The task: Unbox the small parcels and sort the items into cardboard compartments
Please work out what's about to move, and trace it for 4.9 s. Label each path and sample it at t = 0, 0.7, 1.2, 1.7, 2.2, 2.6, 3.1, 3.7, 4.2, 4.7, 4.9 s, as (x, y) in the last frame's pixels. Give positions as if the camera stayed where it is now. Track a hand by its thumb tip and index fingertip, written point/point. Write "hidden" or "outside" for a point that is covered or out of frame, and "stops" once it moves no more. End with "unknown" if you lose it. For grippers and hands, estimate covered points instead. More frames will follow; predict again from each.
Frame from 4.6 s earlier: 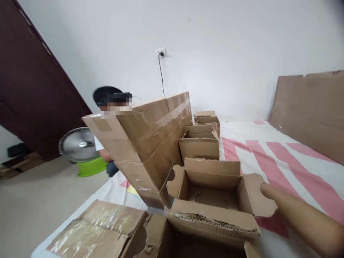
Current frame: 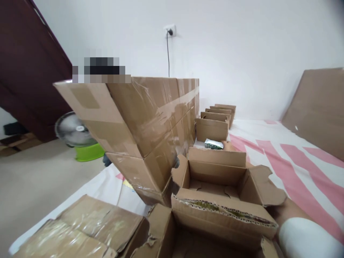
small taped cardboard parcel: (83, 233) (83, 233) (83, 233) (83, 233) (83, 233) (83, 233) (83, 233) outside outside outside outside
red snack bag: hidden hidden (234, 224) (225, 197) (206, 193) stops
open cardboard box with torn flaps: hidden hidden (231, 185) (220, 168) (214, 181) stops
open cardboard box with rounded side tabs: (218, 179) (221, 159) (224, 144) (219, 138) (217, 147) stops

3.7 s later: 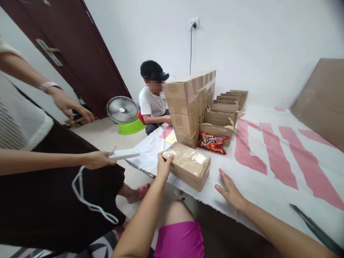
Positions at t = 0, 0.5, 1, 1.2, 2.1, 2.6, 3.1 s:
small taped cardboard parcel: (187, 165) (243, 181) stops
green utility knife: (317, 231) (317, 231) (317, 231) (317, 231) (302, 174) (236, 158) (247, 165)
left hand: (172, 154)/(166, 153) (216, 173)/(213, 169) (218, 163)/(218, 161) (216, 162)/(217, 164) (217, 162)/(217, 167) (217, 163)/(220, 164) (216, 164)/(219, 164)
right hand: (216, 186)/(219, 170) (282, 202)/(267, 182) (277, 205)/(268, 186) (278, 203)/(269, 189) (298, 179)/(292, 167) (239, 162)/(223, 155) (253, 169)/(234, 163)

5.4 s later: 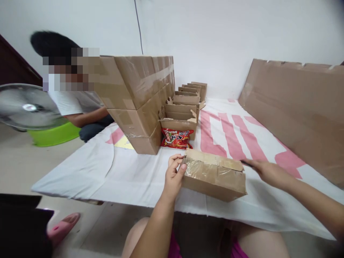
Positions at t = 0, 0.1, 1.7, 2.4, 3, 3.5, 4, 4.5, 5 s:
small taped cardboard parcel: (214, 176) (217, 176) (224, 178) (224, 187) (226, 192) (227, 191) (227, 189) (227, 189) (226, 192)
green utility knife: (255, 166) (251, 150) hidden hidden hidden (272, 203) stops
left hand: (185, 164)/(187, 164) (187, 166)/(190, 164) (193, 164)/(197, 161) (199, 185)/(199, 172) (200, 185)/(198, 183) (199, 183)/(201, 177) stops
right hand: (253, 167)/(242, 160) (251, 155)/(240, 144) unknown

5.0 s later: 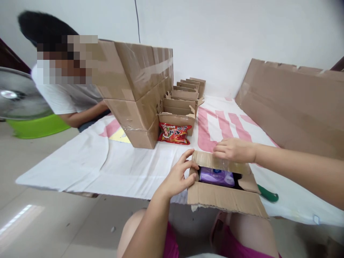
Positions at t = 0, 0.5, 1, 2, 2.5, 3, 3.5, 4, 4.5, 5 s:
small taped cardboard parcel: (223, 183) (224, 183) (223, 182) (219, 171) (216, 170) stops
left hand: (197, 175)/(200, 171) (198, 173)/(201, 170) (197, 173)/(200, 169) (196, 165)/(194, 152) (196, 162)/(192, 148) (196, 163)/(192, 149) (196, 163)/(200, 154) (197, 163)/(202, 158) stops
right hand: (218, 154)/(218, 157) (226, 167)/(225, 167) (221, 159)/(221, 162) (235, 163)/(229, 160) (228, 174)/(223, 172) (224, 175)/(221, 178) (222, 159)/(217, 157) (216, 157)/(215, 161) (217, 157)/(216, 159) (217, 159)/(217, 162)

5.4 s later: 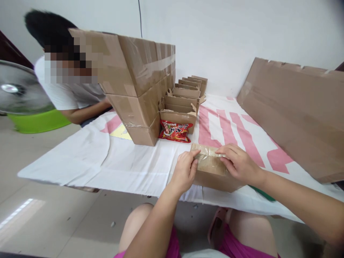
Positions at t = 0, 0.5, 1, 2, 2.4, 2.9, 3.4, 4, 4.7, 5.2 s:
small taped cardboard parcel: (217, 169) (217, 169) (217, 168) (219, 173) (219, 171) (220, 173) (217, 167) (180, 143) stops
purple tissue pack: hidden hidden hidden (214, 166) (214, 166) (214, 165) (215, 167) (221, 179) (221, 177) (231, 133)
left hand: (197, 160)/(201, 152) (198, 161)/(202, 151) (197, 162)/(200, 150) (206, 177)/(209, 172) (205, 177)/(199, 152) (202, 185)/(199, 150) (201, 181)/(191, 142) (163, 148)/(153, 138) (218, 175)/(207, 165) (223, 139)/(217, 132)
right hand: (223, 158)/(216, 155) (213, 167)/(216, 168) (226, 153)/(225, 155) (248, 172)/(244, 170) (227, 174)/(226, 160) (217, 169)/(214, 157) (227, 161)/(224, 164) (235, 179)/(233, 177) (230, 183)/(227, 173) (238, 137)/(234, 135)

